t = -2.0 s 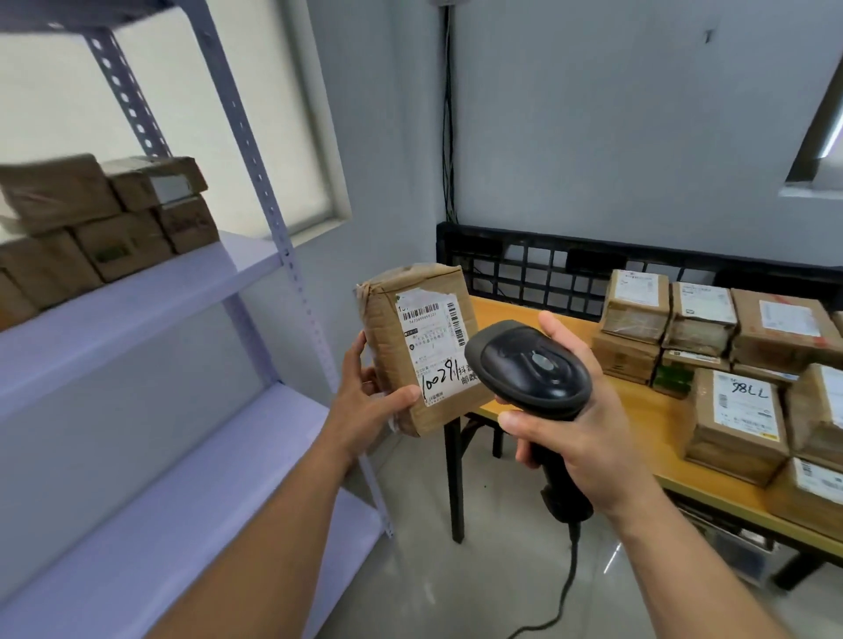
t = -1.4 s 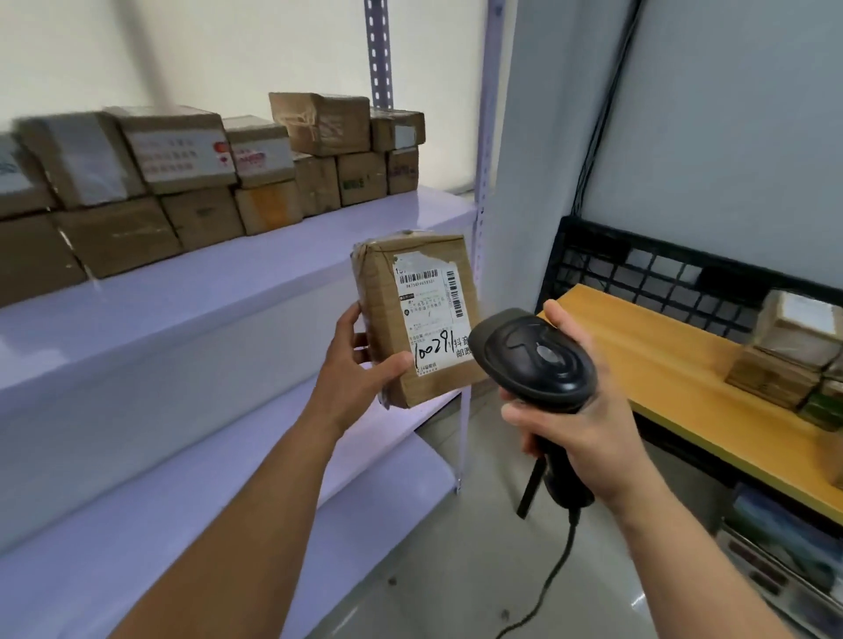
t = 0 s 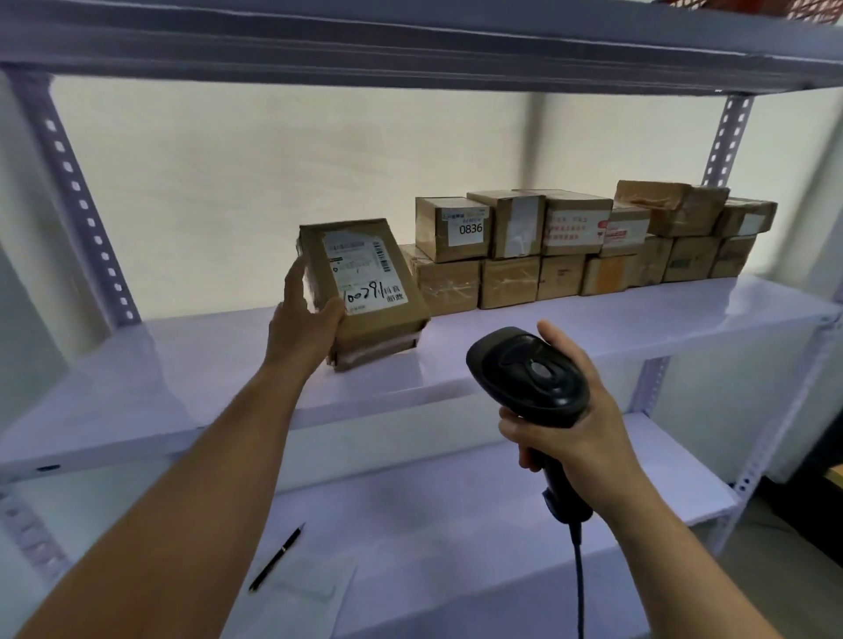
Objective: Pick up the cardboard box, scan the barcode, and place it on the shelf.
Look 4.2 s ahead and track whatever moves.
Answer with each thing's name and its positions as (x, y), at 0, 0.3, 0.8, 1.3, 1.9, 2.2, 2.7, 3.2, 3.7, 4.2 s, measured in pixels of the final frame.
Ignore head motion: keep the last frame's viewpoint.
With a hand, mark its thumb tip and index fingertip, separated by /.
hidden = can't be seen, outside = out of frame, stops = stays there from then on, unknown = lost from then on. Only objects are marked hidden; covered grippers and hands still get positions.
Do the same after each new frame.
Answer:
black handheld barcode scanner: (532, 389) (495, 376) (493, 362) (542, 371) outside outside hidden hidden hidden hidden
cardboard box marked 100291: (365, 290) (362, 307) (368, 285) (385, 286) (385, 286) hidden hidden hidden hidden hidden
left hand: (337, 297)/(304, 256) (366, 303)/(339, 281) (376, 288)/(352, 264) (396, 270)/(344, 229) (662, 434)/(637, 384) outside/(829, 465) outside outside outside outside
right hand: (502, 429)/(538, 326) (471, 413)/(501, 320) (468, 396)/(499, 309) (510, 402)/(552, 314) (805, 523)/outside outside unknown

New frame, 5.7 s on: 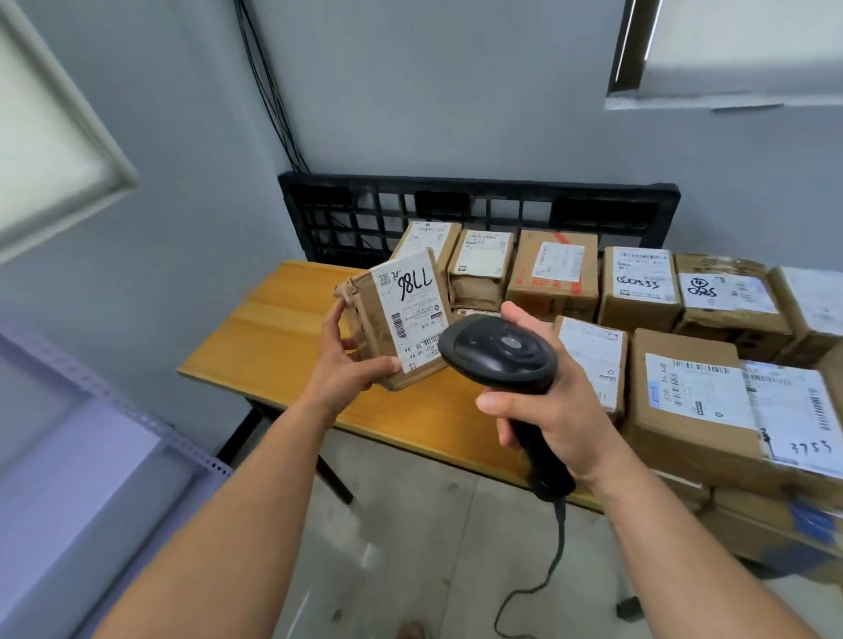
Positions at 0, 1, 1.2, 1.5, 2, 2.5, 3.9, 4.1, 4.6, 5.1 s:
black handheld barcode scanner: (504, 365) (408, 383) (357, 395) (241, 454) outside outside hidden hidden hidden hidden
cardboard box marked 7786: (399, 319) (286, 331) (247, 345) (134, 394) outside outside hidden hidden hidden hidden
left hand: (400, 367)/(348, 298) (295, 382)/(219, 318) (260, 400)/(180, 335) (159, 451)/(52, 386) outside outside unknown
right hand: (477, 406)/(497, 305) (383, 447)/(388, 318) (339, 463)/(338, 319) (207, 536)/(211, 367) outside outside unknown

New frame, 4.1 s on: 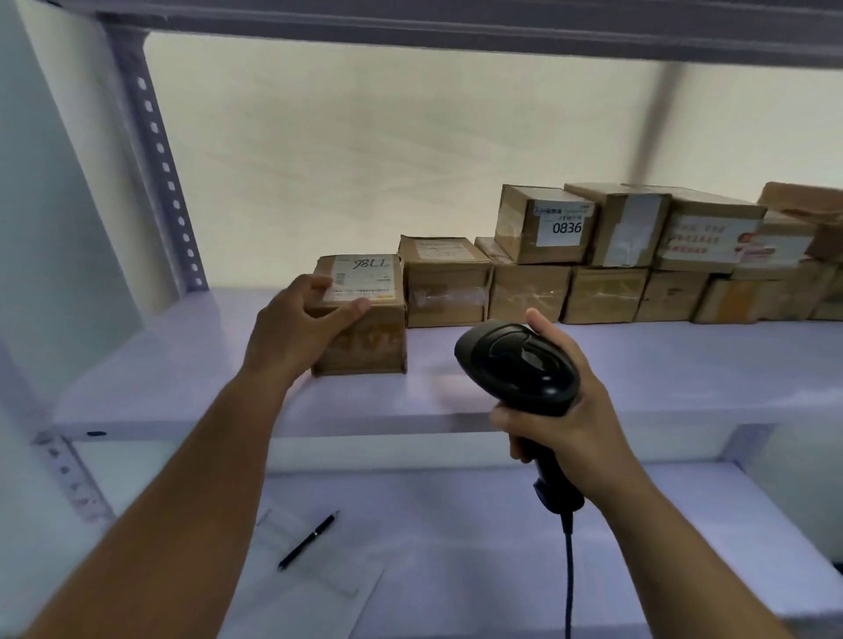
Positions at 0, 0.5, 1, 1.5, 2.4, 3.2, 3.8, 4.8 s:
black handheld barcode scanner: (522, 379) (501, 359) (506, 369) (685, 478) hidden hidden hidden hidden
cardboard box marked 7786: (360, 312) (352, 290) (362, 280) (364, 290) stops
left hand: (365, 295)/(333, 276) (359, 300)/(331, 261) (367, 287)/(343, 246) (512, 364)/(488, 316) outside unknown
right hand: (495, 421)/(524, 315) (476, 398)/(502, 302) (481, 410)/(507, 312) (640, 522)/(695, 402) unknown

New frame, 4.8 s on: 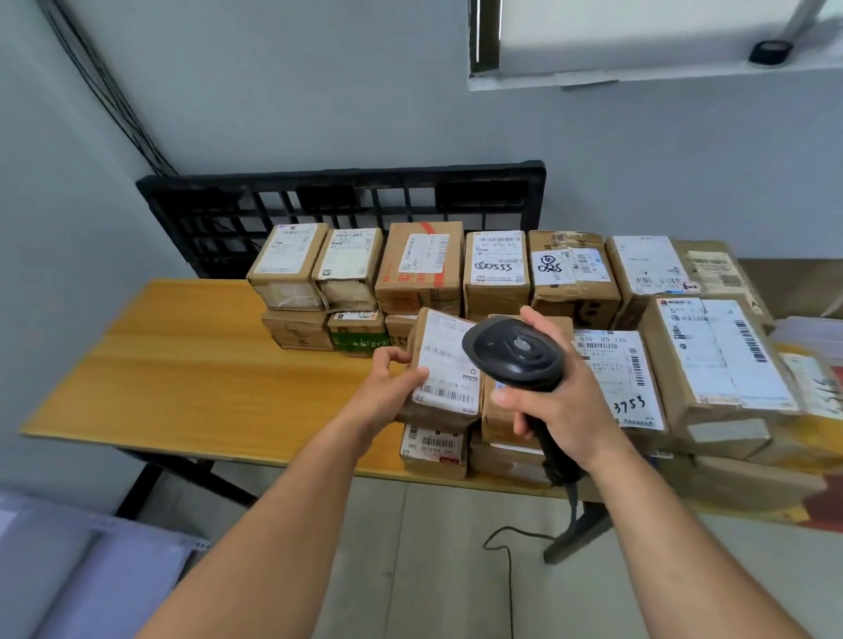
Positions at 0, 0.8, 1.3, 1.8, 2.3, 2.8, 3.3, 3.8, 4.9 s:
black handheld barcode scanner: (518, 364) (386, 365) (351, 388) (257, 439) outside hidden hidden hidden hidden
small cardboard box with large white label: (444, 369) (288, 316) (237, 325) (112, 411) outside hidden hidden hidden hidden
left hand: (424, 370)/(412, 361) (303, 368)/(232, 287) (261, 378)/(173, 300) (155, 455)/(33, 406) outside unknown
right hand: (491, 398)/(517, 309) (347, 430)/(377, 281) (320, 458)/(331, 311) (229, 519)/(224, 354) outside unknown

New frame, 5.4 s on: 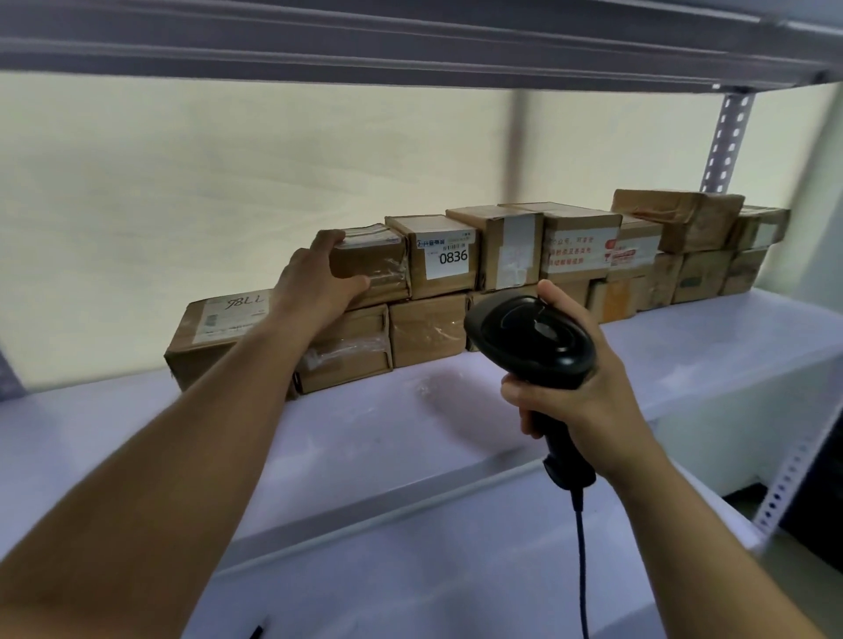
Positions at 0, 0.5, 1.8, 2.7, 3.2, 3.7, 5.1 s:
black handheld barcode scanner: (535, 353) (669, 378) outside outside outside outside outside
left hand: (369, 277)/(340, 231) (463, 275)/(407, 226) outside outside outside outside outside
right hand: (506, 396)/(537, 285) (627, 424)/(675, 308) outside outside outside outside outside

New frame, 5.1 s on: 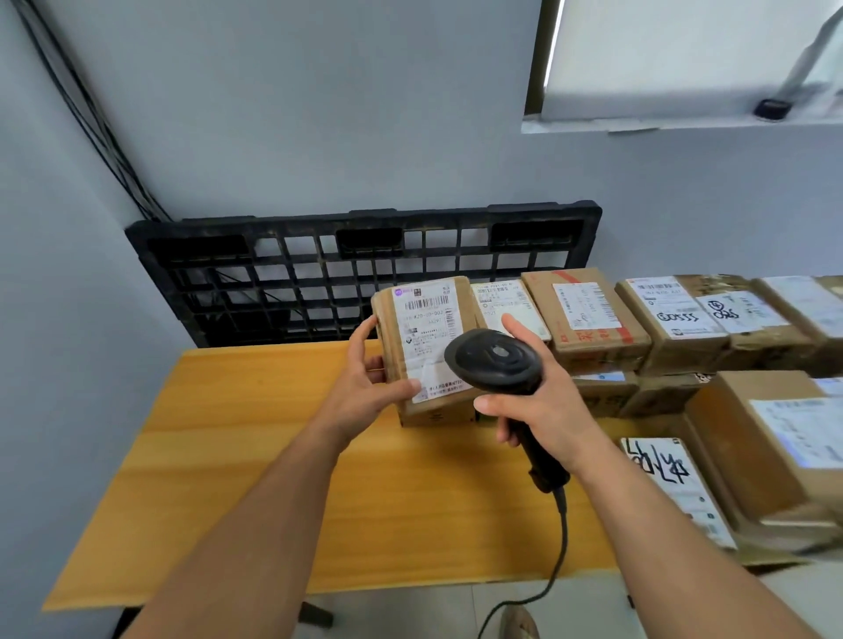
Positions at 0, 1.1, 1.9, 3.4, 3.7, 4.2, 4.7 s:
black handheld barcode scanner: (499, 370) (446, 587) hidden hidden hidden hidden hidden
cardboard box with purple-logo label: (427, 344) (303, 442) outside hidden hidden hidden hidden
left hand: (419, 388)/(377, 317) (302, 539)/(215, 433) unknown
right hand: (476, 407)/(496, 315) outside/(423, 449) unknown

